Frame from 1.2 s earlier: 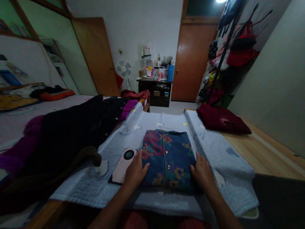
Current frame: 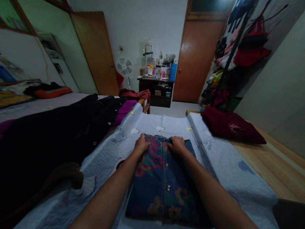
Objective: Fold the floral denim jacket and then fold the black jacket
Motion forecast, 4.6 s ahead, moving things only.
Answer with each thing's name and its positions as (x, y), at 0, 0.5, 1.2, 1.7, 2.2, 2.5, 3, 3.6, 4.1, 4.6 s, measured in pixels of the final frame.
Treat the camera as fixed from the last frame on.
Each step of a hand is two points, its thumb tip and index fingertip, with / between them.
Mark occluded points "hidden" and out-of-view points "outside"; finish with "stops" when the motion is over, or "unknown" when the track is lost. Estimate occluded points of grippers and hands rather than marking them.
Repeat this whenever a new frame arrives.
left hand: (149, 143)/(146, 134) (149, 139)/(148, 133) (172, 163)/(171, 149) (175, 156)/(173, 146) (171, 150)/(171, 142) (170, 149)/(169, 141) (170, 148)/(168, 141) (160, 156)/(158, 146) (163, 157)/(160, 149) (172, 171)/(169, 156)
right hand: (168, 144)/(170, 141) (170, 142)/(171, 140) (183, 141)/(184, 141) (188, 138)/(186, 137) (173, 147)/(172, 145) (173, 147)/(173, 141) (173, 147)/(174, 140) (165, 155)/(166, 146) (168, 155)/(167, 147) (166, 150)/(164, 143)

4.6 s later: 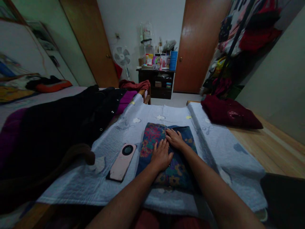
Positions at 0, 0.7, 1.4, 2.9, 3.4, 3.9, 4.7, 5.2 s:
left hand: (173, 153)/(169, 141) (171, 154)/(169, 144) (165, 163)/(162, 149) (173, 137)/(174, 130) (181, 131)/(182, 131) (187, 141)/(187, 141) (181, 138)/(183, 136) (177, 143)/(175, 133)
right hand: (167, 136)/(165, 130) (169, 136)/(168, 128) (170, 155)/(171, 146) (183, 153)/(184, 146) (185, 152)/(185, 145) (191, 136)/(192, 134) (190, 138)/(187, 132) (178, 137)/(179, 131)

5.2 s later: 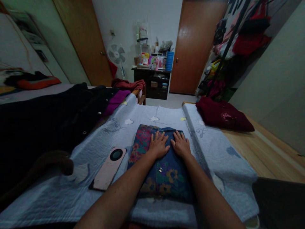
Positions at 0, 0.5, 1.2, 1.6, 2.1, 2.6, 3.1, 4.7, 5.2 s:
floral denim jacket: (160, 160) (160, 160) (161, 160) (161, 160) (160, 158) (165, 120) (164, 107) (160, 157) (161, 160)
left hand: (170, 147)/(168, 136) (166, 144)/(161, 134) (145, 139)/(144, 137) (145, 138)/(146, 138) (147, 135)/(146, 129) (150, 109)/(150, 101) (152, 103)/(149, 96) (133, 164)/(138, 167) (134, 185)/(127, 168)
right hand: (171, 140)/(173, 133) (175, 139)/(180, 132) (179, 143)/(179, 143) (178, 142)/(178, 143) (179, 138)/(179, 136) (180, 110)/(182, 105) (177, 101)/(180, 99) (180, 176)/(184, 164) (195, 182)/(193, 167)

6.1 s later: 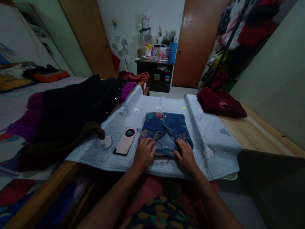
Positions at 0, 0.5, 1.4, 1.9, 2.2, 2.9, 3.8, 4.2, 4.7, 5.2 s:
left hand: (157, 149)/(158, 145) (151, 148)/(149, 146) (140, 140)/(140, 132) (142, 139)/(143, 132) (144, 137)/(145, 130) (146, 140)/(147, 136) (145, 144)/(149, 138) (148, 142)/(151, 138) (146, 143)/(151, 137) (145, 142)/(148, 135)
right hand: (175, 151)/(175, 141) (175, 151)/(174, 142) (152, 159)/(150, 144) (155, 149)/(151, 141) (155, 149)/(151, 141) (154, 137)/(151, 130) (154, 139)/(149, 135) (152, 141)/(152, 141) stops

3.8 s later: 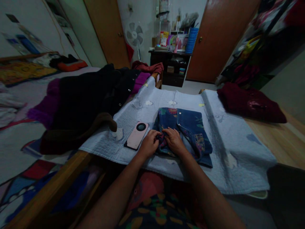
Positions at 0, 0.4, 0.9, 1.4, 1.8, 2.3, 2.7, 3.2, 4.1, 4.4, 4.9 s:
left hand: (157, 141)/(162, 136) (160, 140)/(164, 136) (158, 141)/(163, 134) (157, 139)/(160, 133) (158, 140)/(162, 131) (154, 139)/(158, 127) (157, 140)/(160, 130) (155, 139)/(159, 131) (148, 140)/(150, 139) (151, 136)/(150, 134) (152, 135)/(152, 137)
right hand: (166, 137)/(161, 132) (164, 139)/(164, 139) (164, 140)/(162, 141) (163, 140)/(162, 140) (165, 140)/(161, 138) (165, 140)/(161, 139) (165, 139)/(162, 139) (165, 140)/(162, 139) (165, 139)/(162, 139) (165, 140)/(161, 138) (165, 139)/(161, 136)

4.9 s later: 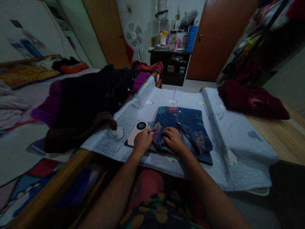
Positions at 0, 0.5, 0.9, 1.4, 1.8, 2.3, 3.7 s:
left hand: (152, 133)/(152, 135) (148, 134)/(152, 126) (154, 130)/(156, 122) (158, 128)/(162, 123) (158, 128)/(161, 124) (185, 136)/(187, 128) (186, 139)/(187, 131)
right hand: (164, 137)/(161, 134) (164, 138)/(160, 133) (164, 138)/(160, 134) (164, 138)/(160, 134) (167, 139)/(162, 136) (212, 140)/(208, 133) (209, 145)/(209, 142)

